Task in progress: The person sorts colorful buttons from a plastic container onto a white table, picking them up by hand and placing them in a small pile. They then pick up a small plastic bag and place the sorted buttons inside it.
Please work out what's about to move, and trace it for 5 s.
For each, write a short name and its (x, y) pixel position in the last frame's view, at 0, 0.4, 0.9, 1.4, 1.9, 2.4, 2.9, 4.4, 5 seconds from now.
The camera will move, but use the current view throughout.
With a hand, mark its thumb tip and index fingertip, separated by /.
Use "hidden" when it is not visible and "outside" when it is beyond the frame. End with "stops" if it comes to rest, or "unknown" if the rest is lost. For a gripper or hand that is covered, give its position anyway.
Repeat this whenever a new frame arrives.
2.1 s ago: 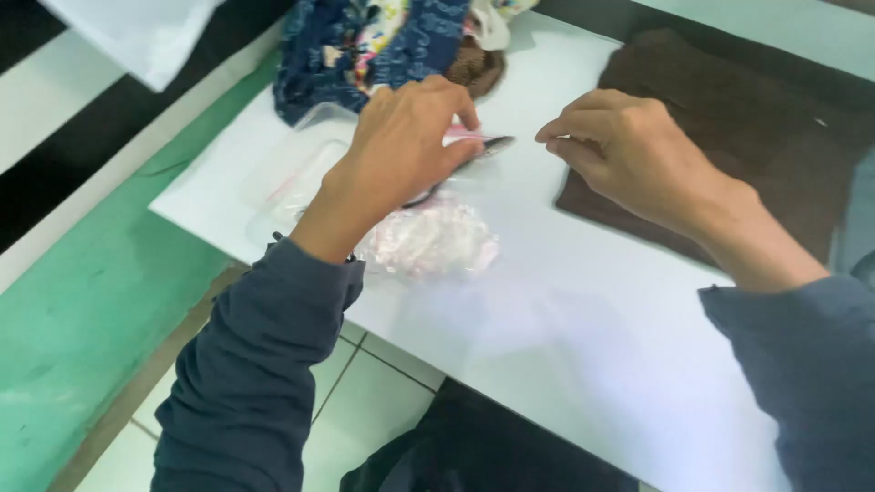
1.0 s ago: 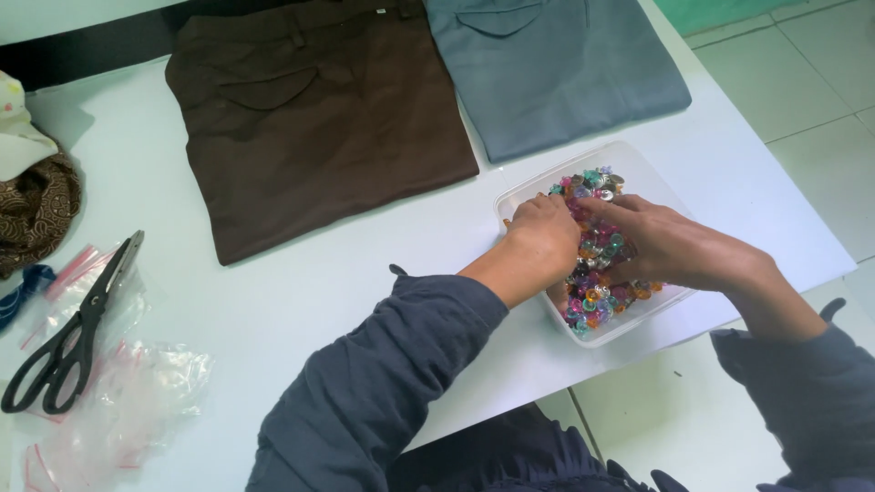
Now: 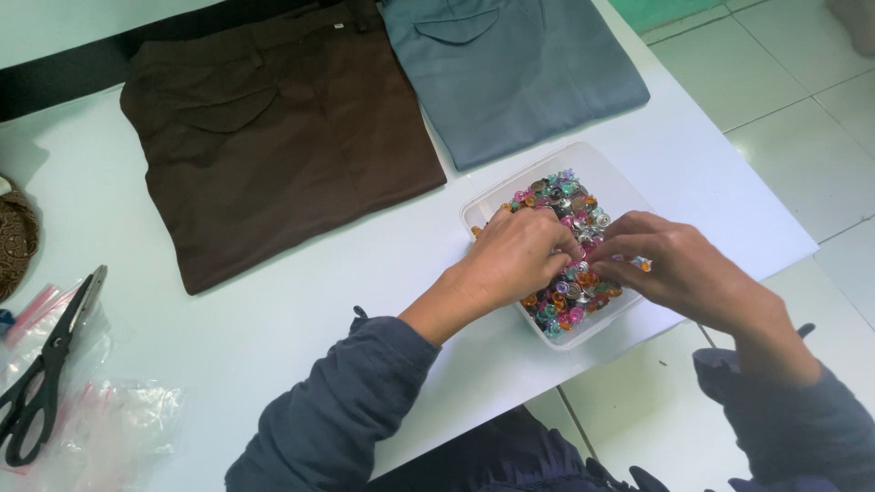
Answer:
dark round metal button: hidden hidden (547, 262) (447, 308) (424, 379) (426, 331) hidden hidden hidden
left hand: (563, 254)/(576, 262) (552, 258)/(555, 261) (542, 249)/(547, 260) (435, 304)/(444, 287) (426, 385)/(432, 377) (442, 332)/(454, 329) (563, 229)/(563, 236) (532, 212)/(534, 211) (515, 212)/(524, 205)
right hand: (597, 275)/(588, 265) (580, 274)/(577, 268) (560, 253)/(563, 261) (455, 288)/(448, 293) (427, 301)/(414, 293) (496, 378)/(482, 364) (594, 241)/(581, 229) (561, 247)/(561, 242) (517, 273)/(517, 263)

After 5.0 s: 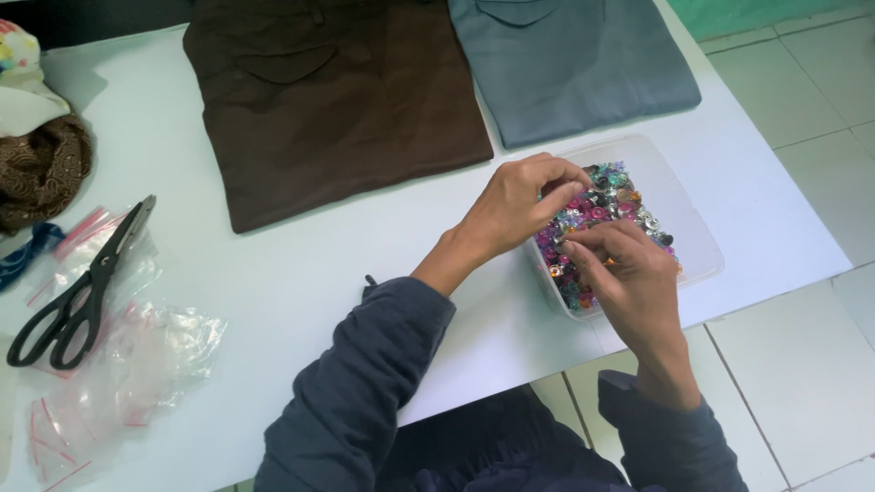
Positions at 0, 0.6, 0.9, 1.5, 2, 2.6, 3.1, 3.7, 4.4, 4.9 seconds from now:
left hand: (578, 185)/(586, 180) (411, 268)/(417, 248) (396, 279)/(407, 263) (503, 236)/(524, 230) (605, 219)/(615, 222) (591, 211)/(599, 216) (415, 270)/(421, 262) (407, 267)/(409, 249) (619, 219)/(624, 216) (586, 212)/(585, 221)
right hand: (568, 247)/(569, 237) (426, 257)/(423, 254) (422, 269)/(419, 265) (541, 259)/(533, 244) (644, 232)/(633, 240) (607, 219)/(613, 214) (440, 265)/(435, 258) (439, 269)/(430, 262) (653, 227)/(646, 218) (635, 215)/(640, 215)

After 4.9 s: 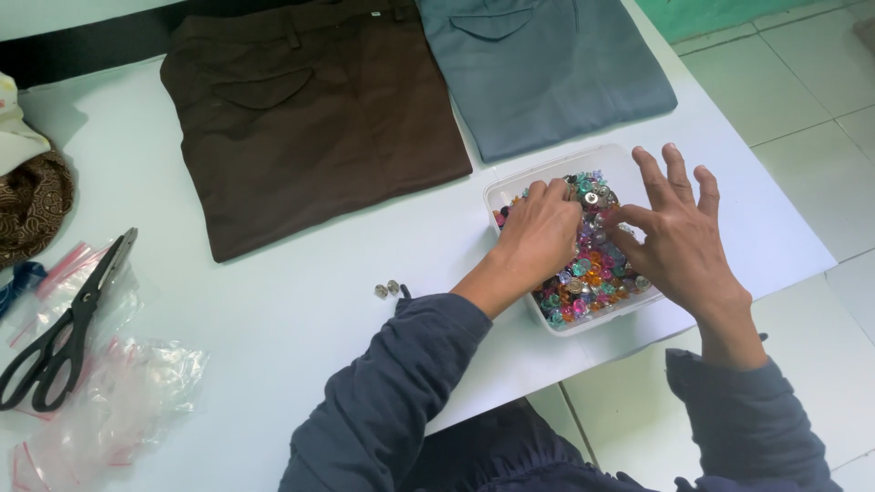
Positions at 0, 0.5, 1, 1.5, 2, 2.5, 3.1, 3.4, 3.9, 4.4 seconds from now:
silver metal button: hidden (589, 217) (504, 253) (409, 292) (404, 286) (399, 280) stops
silver metal button: hidden hidden hidden hidden hidden hidden hidden hidden (574, 251) (430, 290)
left hand: (562, 225)/(562, 235) (585, 210)/(590, 225) (496, 255)/(511, 243) (380, 285)/(393, 263) (387, 279)/(399, 258) (592, 279)/(602, 261) (534, 233)/(556, 223) (576, 239)/(575, 238) (570, 255)/(558, 249) (417, 296)/(417, 291)
right hand: (609, 227)/(615, 227) (599, 211)/(594, 217) (516, 260)/(511, 244) (424, 294)/(411, 286) (430, 298)/(418, 289) (634, 286)/(636, 271) (604, 222)/(597, 216) (598, 261)/(602, 258) (581, 259)/(581, 254) (446, 292)/(439, 283)

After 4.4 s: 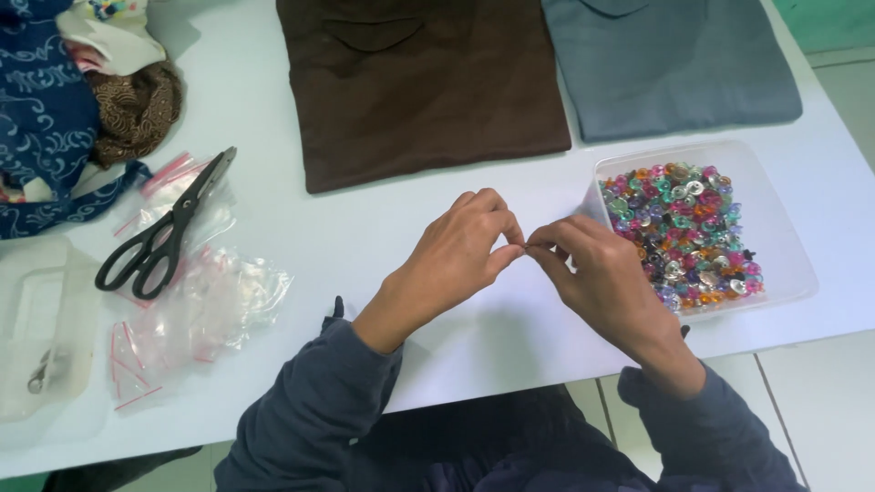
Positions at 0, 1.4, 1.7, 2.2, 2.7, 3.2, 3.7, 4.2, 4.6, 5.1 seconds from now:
silver metal button: (525, 247) (484, 246) stops
silver metal button: hidden hidden hidden hidden (581, 234) (484, 256) stops
left hand: (511, 251)/(510, 246) (652, 256)/(650, 248) (617, 214)/(630, 224) (652, 235)/(649, 236) (571, 235)/(569, 228) (473, 262)/(472, 260) (455, 227)/(458, 217) (640, 241)/(642, 262) (648, 261)/(648, 259) (615, 220)/(647, 211)
right hand: (537, 254)/(533, 244) (710, 252)/(689, 267) (697, 241)/(691, 240) (673, 246)/(672, 243) (587, 244)/(588, 231) (495, 262)/(490, 255) (524, 279)/(525, 275) (683, 276)/(686, 263) (691, 274)/(690, 276) (705, 240)/(687, 248)

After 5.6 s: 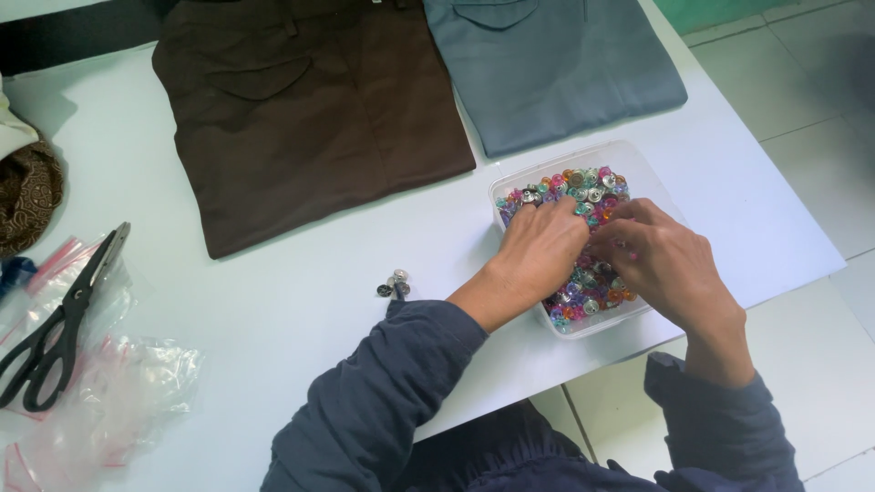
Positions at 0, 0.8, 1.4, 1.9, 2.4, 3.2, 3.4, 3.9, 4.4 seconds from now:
silver metal button: hidden (531, 246) (417, 284) stops
left hand: (559, 244)/(566, 249) (523, 244)/(520, 248) (390, 286)/(395, 271) (407, 283)/(410, 256) (582, 211)/(588, 209) (554, 241)/(558, 238) (565, 257)/(568, 255) (555, 254)/(556, 248) (558, 259)/(553, 252)
right hand: (605, 249)/(593, 244) (545, 251)/(540, 245) (432, 280)/(425, 275) (442, 290)/(436, 278) (623, 194)/(619, 187) (622, 263)/(610, 247) (607, 289)/(593, 273) (598, 286)/(585, 272) (581, 258)/(585, 261)

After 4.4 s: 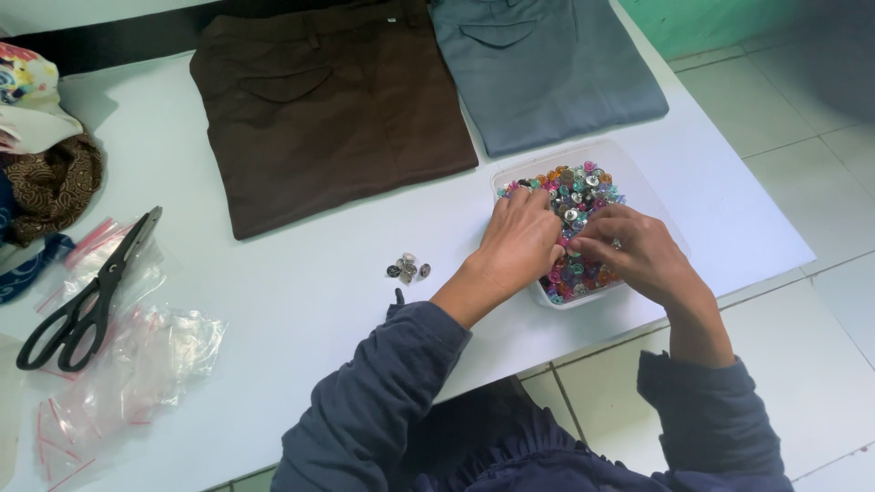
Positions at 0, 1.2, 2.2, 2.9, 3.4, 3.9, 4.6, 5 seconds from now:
dark round metal button: hidden (437, 257) (431, 272) (425, 274) stops
left hand: (552, 247)/(547, 241) (400, 268)/(410, 252) (395, 263)/(405, 251) (481, 244)/(494, 237) (576, 274)/(575, 281) (550, 205)/(553, 197) (560, 255)/(564, 259) (564, 200)/(569, 189)
right hand: (572, 243)/(576, 248) (442, 250)/(445, 253) (426, 283)/(416, 268) (500, 291)/(493, 279) (626, 268)/(601, 279) (603, 194)/(598, 181) (627, 241)/(589, 234) (596, 197)/(584, 192)

